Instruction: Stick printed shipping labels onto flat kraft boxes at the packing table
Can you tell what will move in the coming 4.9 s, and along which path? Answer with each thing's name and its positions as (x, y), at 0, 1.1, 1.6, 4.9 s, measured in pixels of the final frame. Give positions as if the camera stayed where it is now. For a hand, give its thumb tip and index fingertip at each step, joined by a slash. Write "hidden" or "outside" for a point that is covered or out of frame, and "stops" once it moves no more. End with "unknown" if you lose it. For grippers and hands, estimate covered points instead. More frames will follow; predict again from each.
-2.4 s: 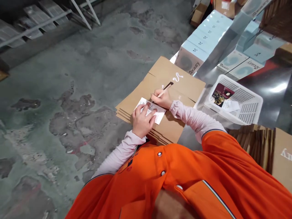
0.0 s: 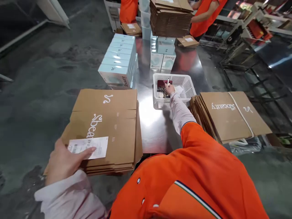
white pen with black cap: (168, 83) (154, 125) stops
strip of shipping labels on backing paper: hidden outside outside (124, 212)
flat kraft box: (103, 128) (103, 128) (103, 128) (170, 123)
right hand: (165, 84)/(166, 87) outside/(137, 218) outside (192, 159)/(199, 147)

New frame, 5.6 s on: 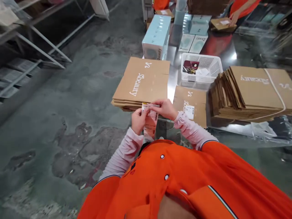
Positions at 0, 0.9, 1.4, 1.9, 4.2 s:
strip of shipping labels on backing paper: (150, 119) (116, 96) (135, 107) (154, 117) hidden
flat kraft box: (144, 81) (144, 81) (166, 62) (196, 101) hidden
left hand: (150, 108)/(149, 113) (113, 89)/(116, 93) unknown
right hand: (150, 107)/(149, 106) (136, 103)/(133, 97) (187, 89)/(190, 86) (153, 116)/(154, 103) (176, 110)/(185, 93)

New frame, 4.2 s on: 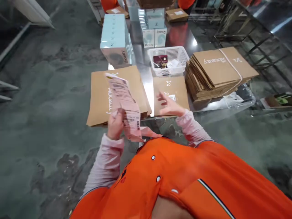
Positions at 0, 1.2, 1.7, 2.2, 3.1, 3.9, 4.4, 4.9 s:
strip of shipping labels on backing paper: hidden (117, 137) (108, 122) (95, 100) (127, 130) (97, 113) (103, 94) (137, 114)
flat kraft box: (114, 96) (114, 96) (118, 93) (164, 83) (170, 99) (170, 99) (170, 99) hidden
flat kraft box: hidden hidden hidden (119, 94) (119, 94) (119, 94) (135, 80) (170, 100)
right hand: (156, 111)/(160, 91) (111, 102)/(108, 91) (135, 100)/(139, 97) (178, 95)/(183, 86) (119, 113)/(121, 113) (123, 130)/(122, 127) (162, 94)/(162, 90) (136, 112)/(135, 108)

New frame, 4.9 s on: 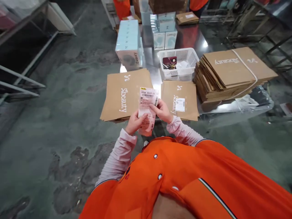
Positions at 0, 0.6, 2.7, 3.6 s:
strip of shipping labels on backing paper: (147, 109) (135, 122) (130, 93) (135, 123)
flat kraft box: (127, 94) (127, 94) (176, 85) (170, 101)
left hand: (149, 112)/(147, 109) (132, 110)/(132, 117) (131, 99)/(128, 104) (130, 113)/(129, 122)
right hand: (146, 107)/(145, 104) (129, 104)/(131, 103) (189, 100)/(201, 90) (129, 112)/(133, 111)

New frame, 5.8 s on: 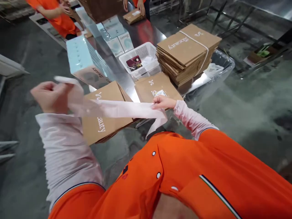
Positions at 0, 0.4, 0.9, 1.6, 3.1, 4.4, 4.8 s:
strip of shipping labels on backing paper: (107, 108) (159, 110) (246, 98) (280, 85) (227, 52) hidden hidden
single white shipping label: hidden hidden hidden outside (256, 64) (227, 88) (192, 102)
left hand: (74, 84)/(62, 92) (166, 103)/(165, 100) (261, 78)/(249, 83) (282, 76)/(272, 75) (231, 57)/(228, 57) (222, 87)/(217, 90) (186, 99)/(186, 100)
right hand: (150, 110)/(152, 109) (161, 104)/(165, 105) (253, 106)/(245, 107) outside/(288, 96) (265, 55)/(261, 59) (220, 86)/(216, 88) (186, 95)/(185, 96)

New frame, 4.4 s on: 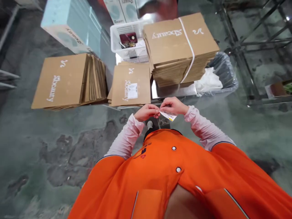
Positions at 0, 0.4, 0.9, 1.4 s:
flat kraft box: (131, 84) (131, 84) (130, 84) (132, 96)
single white shipping label: (168, 115) (138, 113) (146, 108) (149, 113)
left hand: (160, 112)/(159, 113) (136, 107)/(137, 108) (117, 85)/(117, 91) (111, 84)/(113, 89)
right hand: (160, 110)/(160, 110) (134, 103)/(135, 103) (140, 84)/(146, 85) (139, 86)/(138, 88)

